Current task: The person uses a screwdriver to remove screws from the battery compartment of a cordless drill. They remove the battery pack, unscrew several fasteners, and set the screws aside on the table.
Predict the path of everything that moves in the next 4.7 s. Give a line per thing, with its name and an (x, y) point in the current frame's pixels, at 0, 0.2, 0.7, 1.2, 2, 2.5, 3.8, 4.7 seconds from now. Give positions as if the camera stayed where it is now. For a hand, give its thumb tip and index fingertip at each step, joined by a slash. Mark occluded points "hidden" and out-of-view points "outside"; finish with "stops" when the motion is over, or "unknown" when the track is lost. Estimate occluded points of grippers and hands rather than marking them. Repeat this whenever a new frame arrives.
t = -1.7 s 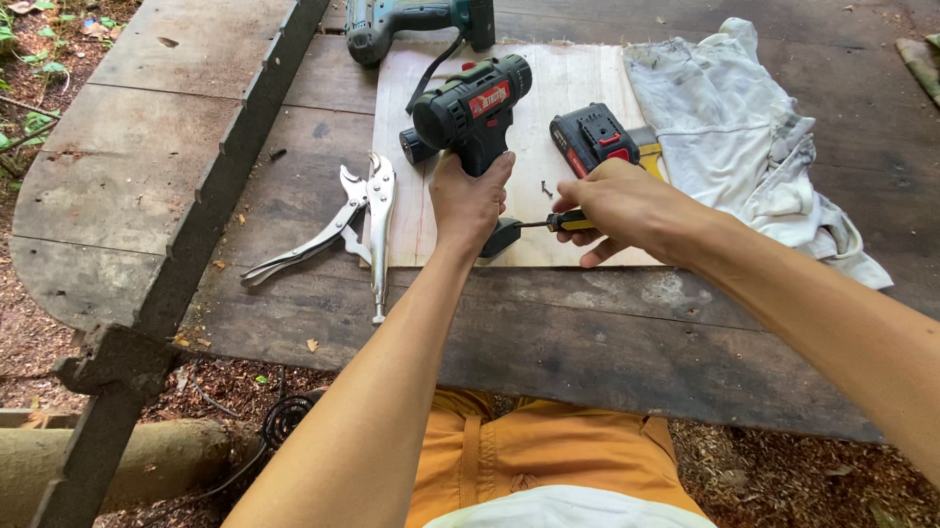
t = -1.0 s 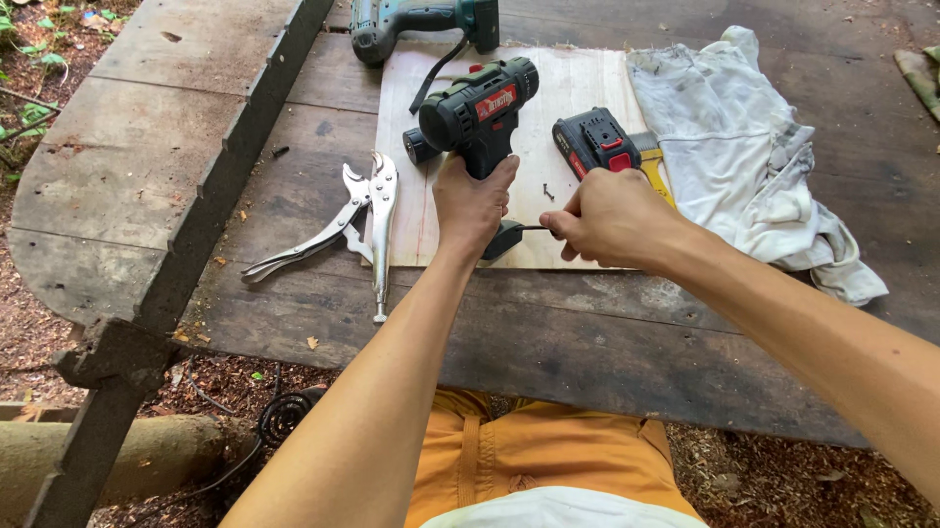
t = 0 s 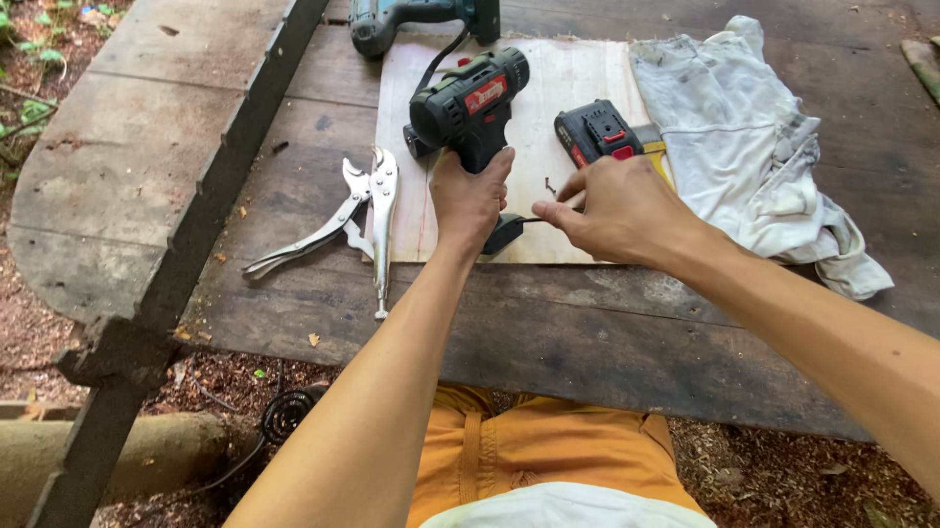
black cordless drill with red label: (474, 128) (476, 126) (475, 129) (477, 129) (475, 127) (474, 125) (455, 94) (457, 83)
left hand: (511, 149)/(493, 156) (511, 150)/(490, 157) (511, 152)/(492, 156) (513, 152)/(492, 152) (512, 151)/(493, 156) (511, 147)/(493, 157) (478, 94)/(486, 115) (485, 86)/(493, 107)
right hand: (537, 209)/(566, 210) (543, 219)/(565, 219) (541, 218)/(563, 215) (544, 215)/(569, 223) (539, 223)/(572, 218) (554, 240)/(562, 211) (555, 170)/(536, 179) (555, 168)/(538, 175)

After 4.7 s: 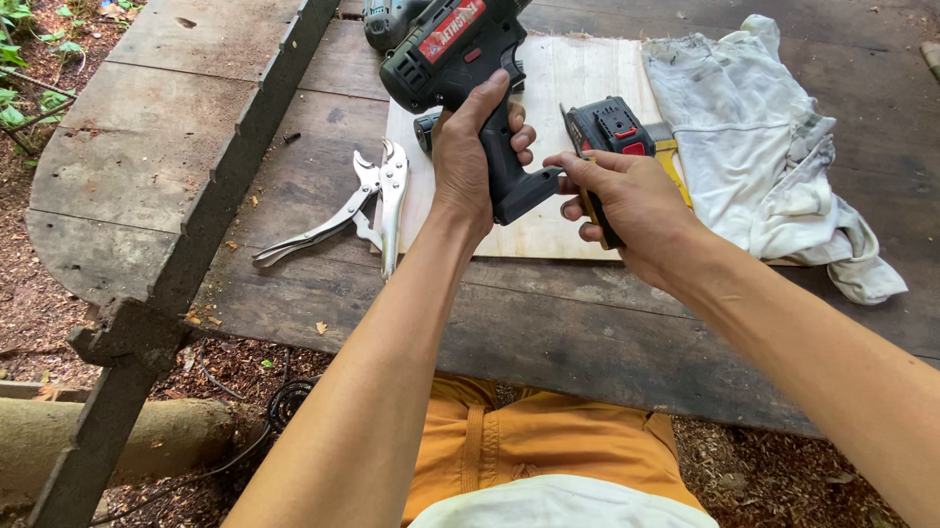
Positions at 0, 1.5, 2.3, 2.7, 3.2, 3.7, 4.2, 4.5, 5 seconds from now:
black cordless drill with red label: (470, 76) (463, 115) (476, 114) (469, 115) (469, 112) (481, 116) (472, 115) stops
yellow and black screwdriver: (596, 210) (575, 203) (574, 212) (574, 212) (564, 199) stops
left hand: (499, 80)/(506, 101) (496, 128)/(491, 136) (518, 148)/(502, 146) (512, 147)/(495, 143) (512, 148)/(498, 147) (519, 158)/(506, 150) (514, 155)/(500, 154) (516, 152)/(500, 149) (509, 151)/(490, 145)
right hand: (567, 164)/(548, 170) (571, 197)/(575, 207) (567, 193)/(568, 217) (572, 189)/(567, 214) (563, 190)/(563, 206) (553, 205)/(547, 201) (559, 203)/(550, 201) (572, 186)/(579, 206) (555, 199)/(561, 197)

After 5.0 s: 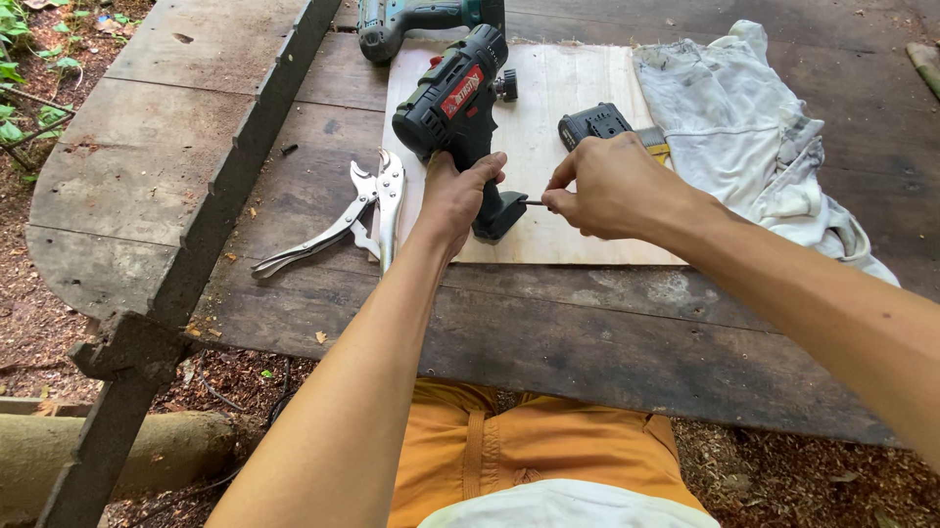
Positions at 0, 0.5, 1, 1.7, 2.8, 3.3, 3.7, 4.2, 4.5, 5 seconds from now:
black cordless drill with red label: (460, 120) (451, 119) (445, 117) (445, 120) (446, 118) (446, 119) (451, 120) (448, 118) (451, 122) (440, 122)
yellow and black screwdriver: (558, 202) (558, 174) (541, 157) (573, 154) (582, 150) (583, 153) (590, 160) (570, 145) (571, 147) (563, 140)
left hand: (502, 155)/(483, 150) (497, 151)/(480, 148) (492, 151)/(470, 144) (492, 152)/(471, 143) (490, 146)/(473, 140) (490, 148)/(473, 140) (494, 151)/(475, 138) (490, 147)/(470, 137) (495, 151)/(474, 138) (487, 151)/(467, 138)
right hand: (548, 202)/(555, 200) (540, 187)/(544, 154) (550, 147)/(536, 115) (587, 151)/(604, 133) (596, 141)/(613, 121) (597, 143)/(618, 128) (613, 132)/(638, 145) (581, 134)/(604, 128) (572, 122)/(604, 124) (574, 139)/(579, 99)

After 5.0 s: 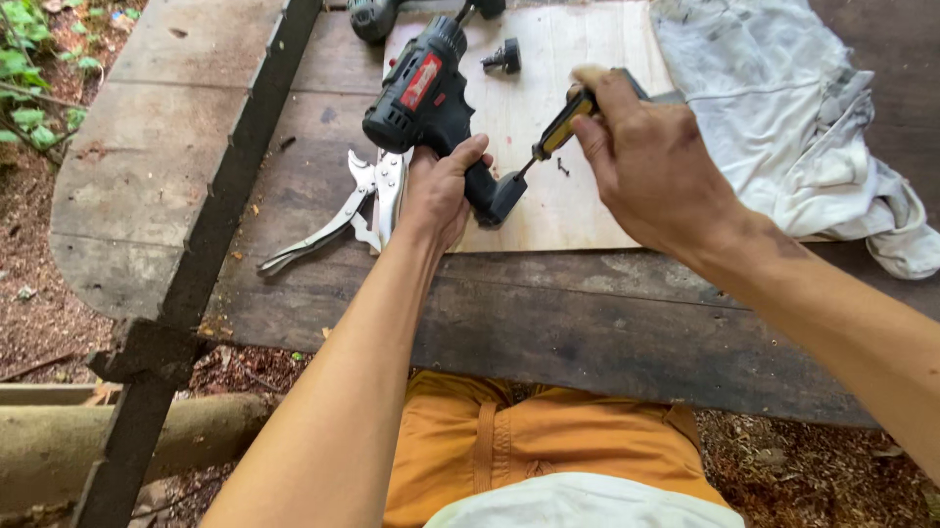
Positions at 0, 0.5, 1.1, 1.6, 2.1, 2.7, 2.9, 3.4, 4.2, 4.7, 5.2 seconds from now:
black cordless drill with red label: (435, 111) (435, 114) (440, 111) (438, 108) (443, 105) (449, 104) (445, 108) (447, 106) (449, 103) stops
yellow and black screwdriver: (558, 129) (564, 131) (570, 144) (571, 143) (561, 166) (553, 173) (563, 172) (560, 179) (555, 181) stops
right hand: (570, 127)/(574, 83) (584, 117)/(565, 82) (592, 132)/(576, 107) (585, 100)/(588, 76) (571, 159)/(552, 124) (553, 176)/(554, 171) (543, 181)/(547, 170) (545, 194)/(550, 169) (548, 183)/(564, 176) (551, 187)/(572, 180) (546, 190)/(574, 180)

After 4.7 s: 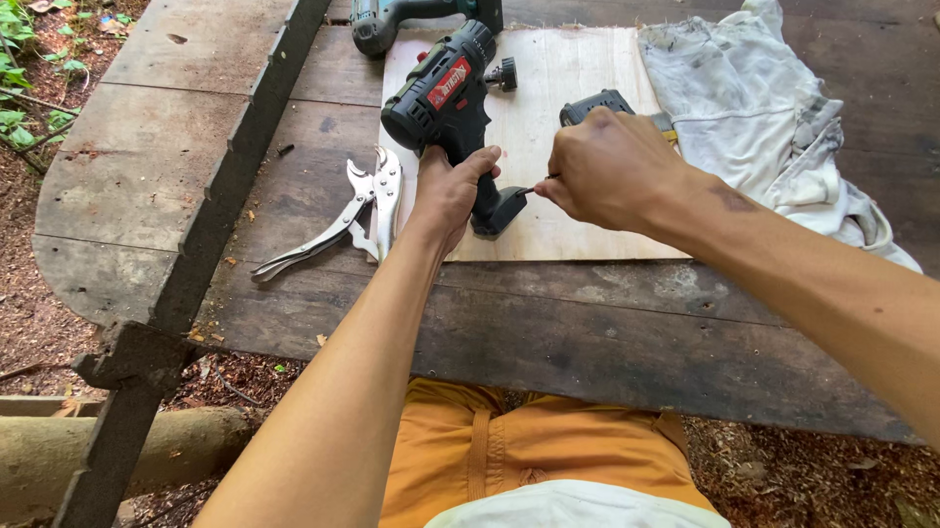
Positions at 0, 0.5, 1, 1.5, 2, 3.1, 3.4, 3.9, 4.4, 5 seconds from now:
black cordless drill with red label: (451, 113) (454, 111) (452, 113) (449, 115) (444, 117) (454, 112) (453, 114) (447, 114) (446, 102) (562, 78)
yellow and black screwdriver: (551, 183) (549, 189) (557, 186) (549, 182) (567, 176) (555, 181) (558, 183) (567, 181) (590, 229) (552, 205)
left hand: (497, 152)/(478, 143) (499, 153)/(480, 144) (500, 153)/(479, 145) (495, 152)/(476, 147) (492, 150)/(471, 145) (503, 150)/(485, 145) (500, 151)/(481, 147) (494, 151)/(471, 143) (491, 139)/(472, 126) (536, 119)/(539, 64)
right hand: (549, 194)/(569, 187) (545, 196)/(571, 188) (551, 170)/(577, 203) (537, 183)/(566, 174) (537, 195)/(557, 180) (538, 196)/(571, 181) (549, 201)/(549, 175) (559, 197)/(561, 172) (566, 163)/(560, 184) (562, 169)/(532, 163)

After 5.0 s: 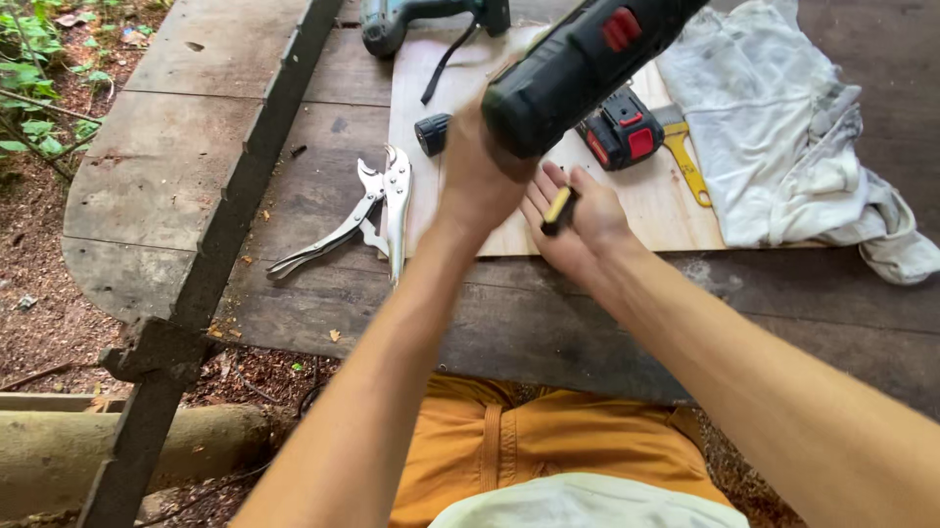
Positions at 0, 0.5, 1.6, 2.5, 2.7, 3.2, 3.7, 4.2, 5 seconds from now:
black cordless drill with red label: (566, 81) (497, 61) (442, 131) (443, 128) (443, 126) (442, 124) (445, 130) (447, 128) (488, 104)
yellow and black screwdriver: (560, 207) (566, 194) (602, 148) (602, 179) (590, 184) (573, 222) (574, 220) (575, 218) (650, 189)
left hand: (540, 122)/(542, 68) (530, 110)/(516, 93) (489, 151)/(481, 134) (495, 158)/(483, 146) (494, 160)/(480, 142) (493, 148)/(484, 133) (495, 150)/(482, 138) (500, 150)/(488, 143) (533, 108)/(540, 104)
right hand: (569, 171)/(540, 166) (571, 149)/(542, 148) (581, 164)/(590, 160) (601, 178)/(602, 174) (585, 192)/(594, 181) (560, 225)/(565, 210) (563, 226)/(570, 213) (565, 222)/(572, 211) (636, 193)/(644, 173)

